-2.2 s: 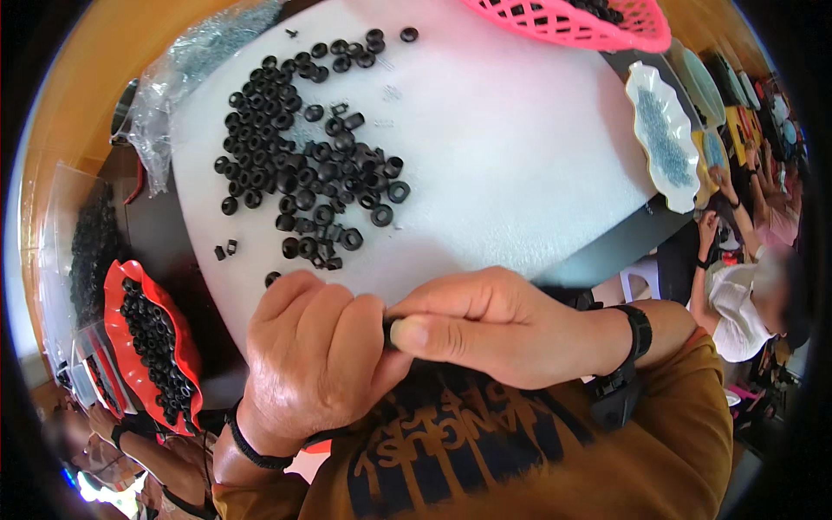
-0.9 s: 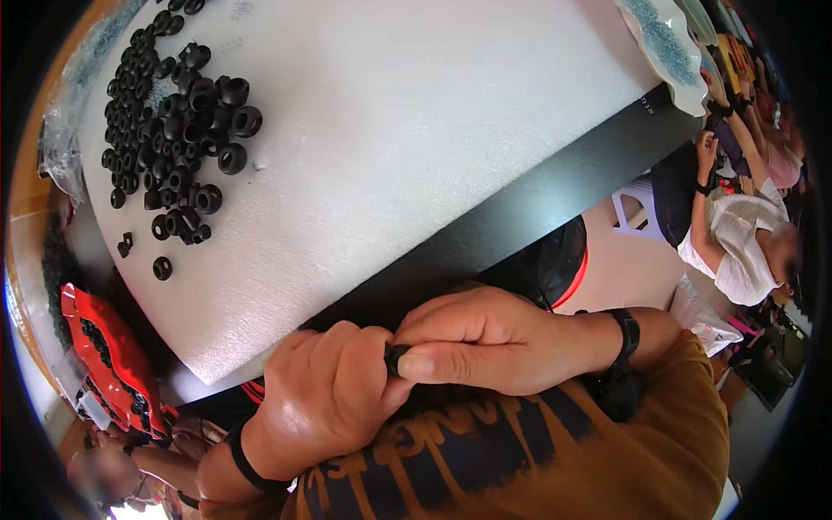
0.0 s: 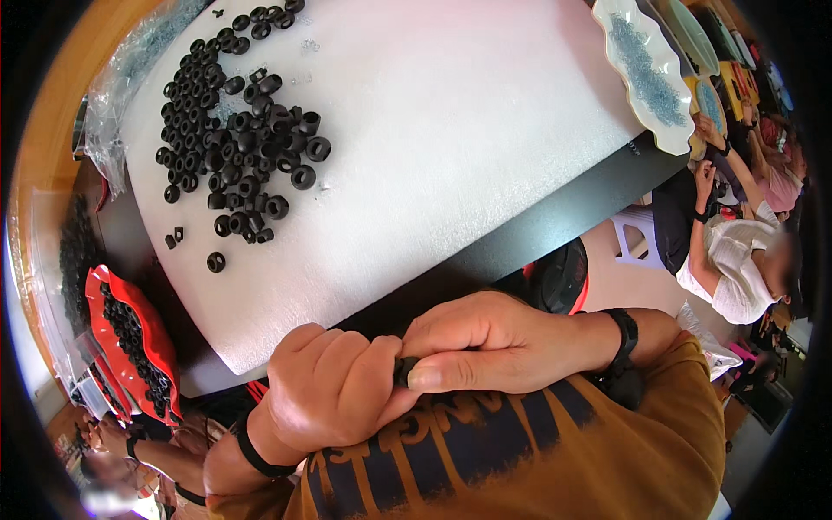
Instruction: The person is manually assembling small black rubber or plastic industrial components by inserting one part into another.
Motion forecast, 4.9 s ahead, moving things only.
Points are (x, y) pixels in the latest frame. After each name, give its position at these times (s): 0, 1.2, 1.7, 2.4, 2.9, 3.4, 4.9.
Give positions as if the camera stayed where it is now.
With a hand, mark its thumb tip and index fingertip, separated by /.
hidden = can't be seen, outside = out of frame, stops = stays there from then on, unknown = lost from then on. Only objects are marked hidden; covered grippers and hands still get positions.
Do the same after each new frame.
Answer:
black round cord lock: (404, 372) (356, 329) hidden hidden hidden hidden hidden
black round cord lock body: (276, 207) (276, 207) (276, 207) (276, 207) (276, 207) (276, 207) (275, 179)
left hand: (415, 363)/(384, 345) (383, 333)/(365, 285) (311, 336)/(270, 271) (220, 365)/(197, 341) (246, 308)/(233, 288) (268, 266)/(251, 241) (235, 227)/(223, 171)
right hand: (418, 376)/(410, 392) (380, 334)/(366, 343) unknown

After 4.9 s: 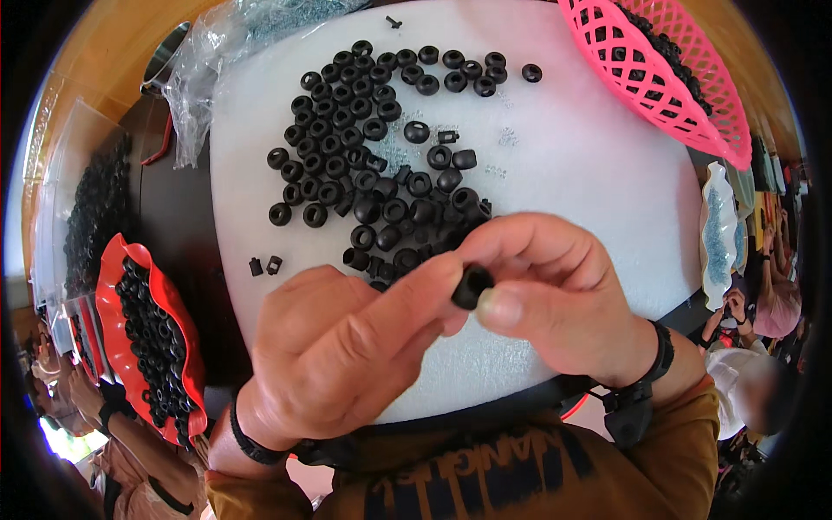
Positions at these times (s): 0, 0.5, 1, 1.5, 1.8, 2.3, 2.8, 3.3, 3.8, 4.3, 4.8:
black round cord lock body: (472, 286) (547, 195) (536, 159) (547, 120) (542, 102) (506, 148) (474, 273) (467, 279) (504, 244) (488, 232) (476, 249)
small metal spring: hidden hidden hidden hidden hidden (463, 186) (447, 273) (465, 278) (505, 242) (493, 226) (481, 246)
small black plastic plunger: hidden (421, 287) (421, 287) (421, 287) (421, 287) (421, 287) (421, 287) (421, 287) (421, 287) (429, 283) (438, 279)
left hand: (399, 314)/(438, 266) (260, 228)/(260, 215) (287, 236)/(284, 224) (395, 207)/(401, 194) (479, 193)/(482, 186) (443, 201)/(441, 194) (427, 299)/(420, 247) (436, 288)/(458, 250) (340, 245)/(356, 215) (406, 308)/(409, 296) (412, 292)/(423, 275)
right hand: (500, 305)/(456, 254) (565, 188)/(538, 186) (546, 162)/(539, 146) (577, 122)/(554, 112) (570, 107)/(552, 100) (551, 165)/(536, 119) (488, 297)/(480, 252) (478, 305)/(477, 269) (520, 280)/(509, 215) (506, 267)/(496, 204) (492, 292)/(484, 226)

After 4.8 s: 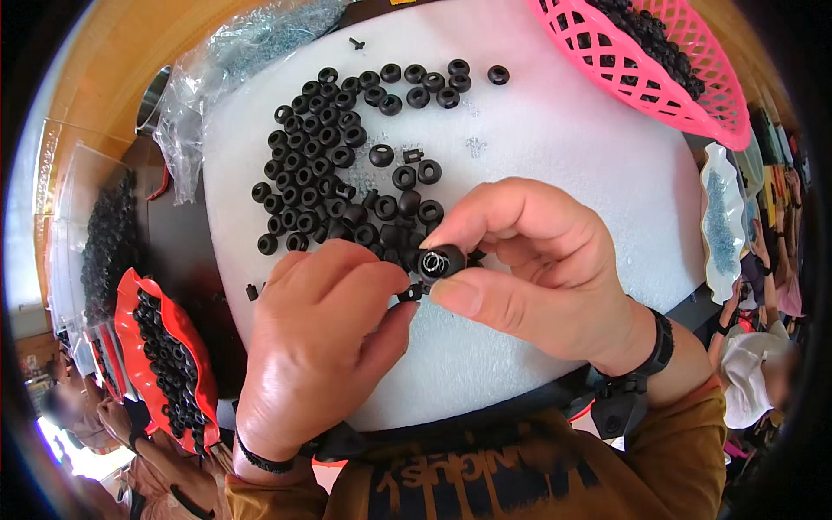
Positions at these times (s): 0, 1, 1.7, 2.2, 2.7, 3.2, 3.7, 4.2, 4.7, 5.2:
black round cord lock body: (442, 263) hidden (430, 295) (431, 302) (432, 301) (434, 317) (437, 319) (439, 328) (435, 327) (445, 328)
small metal spring: (434, 264) hidden (419, 296) hidden hidden hidden hidden hidden hidden hidden
left hand: (390, 306)/(395, 290) (386, 314)/(392, 256) (375, 311)/(402, 263) (382, 309)/(420, 266) (383, 320)/(393, 268) (388, 327)/(402, 286) (416, 327)/(411, 276) (435, 314)/(421, 273) (434, 325)/(416, 278) (438, 329)/(422, 275)

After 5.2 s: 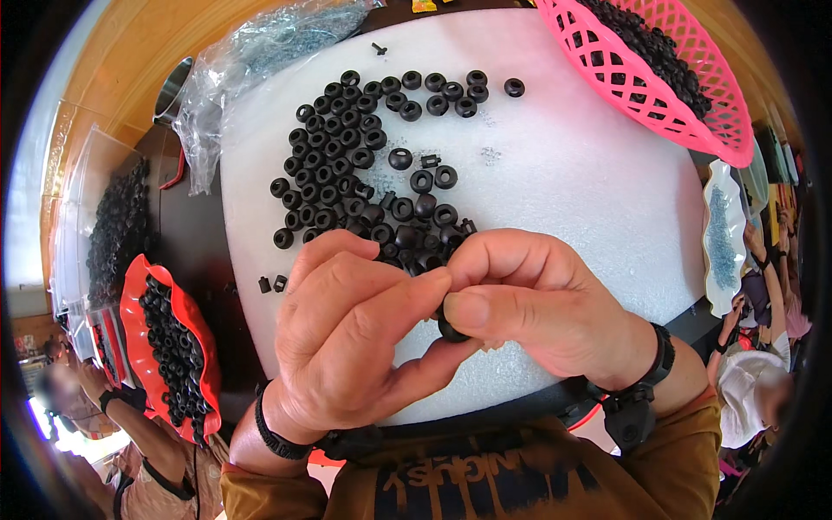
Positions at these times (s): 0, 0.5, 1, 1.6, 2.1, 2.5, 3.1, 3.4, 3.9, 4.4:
black round cord lock body: (454, 325) (445, 335) (436, 326) (444, 335) (445, 336) (432, 335) (436, 329) (440, 334) (453, 332) (449, 331)
left hand: (445, 328)/(435, 274) (471, 349)/(416, 283) (466, 333)/(396, 306) (477, 339)/(406, 296) (471, 343)/(413, 300) (475, 340)/(404, 307) (491, 349)/(410, 311) (473, 355)/(406, 296) (492, 342)/(418, 318) (481, 348)/(407, 308)
right hand: (461, 296)/(444, 309) (457, 303)/(434, 316) (452, 295)/(439, 343) (454, 293)/(463, 342) (466, 275)/(460, 329) (452, 287)/(442, 339) (471, 273)/(458, 336) (471, 276)/(461, 336) (463, 283)/(465, 335) (452, 285)/(461, 333)

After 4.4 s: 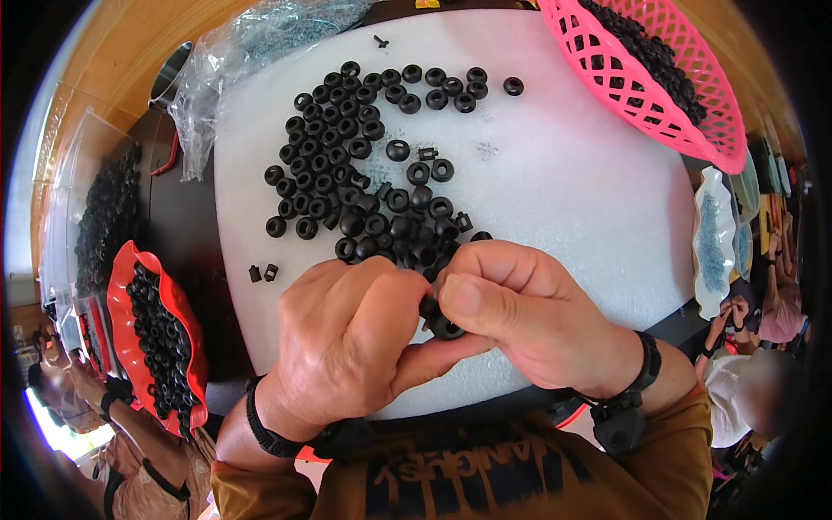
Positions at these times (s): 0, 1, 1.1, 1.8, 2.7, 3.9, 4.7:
black round cord lock body: (446, 322) (471, 324) (470, 319) (439, 304) hidden hidden hidden
small black plastic plunger: (429, 307) hidden hidden (426, 289) hidden hidden hidden
black round cord lock body: (481, 239) (481, 239) (481, 239) (481, 239) (481, 239) (480, 252) (468, 301)
left hand: (475, 341)/(403, 299) (471, 335)/(421, 307) (469, 330)/(421, 302) (473, 329)/(426, 286) (395, 270)/(381, 243) (392, 254)/(383, 257) (429, 314)/(445, 272)
right hand: (452, 274)/(458, 323) (460, 281)/(470, 323) (460, 275)/(468, 316) (470, 262)/(463, 319) (692, 71)/(614, 41) (504, 259)/(494, 238) (491, 333)/(470, 286)

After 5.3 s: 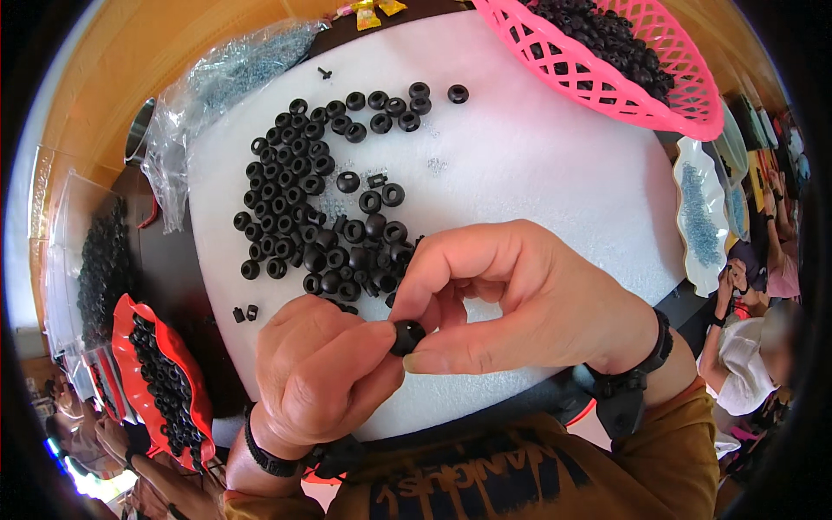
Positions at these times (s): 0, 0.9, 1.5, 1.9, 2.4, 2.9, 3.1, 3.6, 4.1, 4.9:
black round cord lock body: (406, 338) (391, 355) hidden hidden hidden hidden hidden hidden hidden hidden
tangled small metal springs: (437, 166) (437, 166) (437, 166) (437, 166) (437, 166) (448, 162) (447, 169) (345, 278) (372, 293) (381, 292)
left hand: (395, 345)/(388, 327) (408, 354)/(376, 321) (401, 359)/(363, 282) (405, 200)/(396, 193) (416, 165)/(403, 159) (441, 167)/(442, 157) (442, 166)/(443, 159) (328, 263)/(348, 252) (358, 297)/(362, 278) (367, 299)/(368, 281)
right hand: (419, 364)/(409, 330) (412, 316)/(379, 336) (398, 317)/(367, 337) (409, 465)/(414, 451) (414, 470)/(400, 441) (403, 455)/(397, 431) (401, 457)/(401, 430) (388, 368)/(389, 383) (406, 281)/(387, 309) (398, 318)/(370, 290)

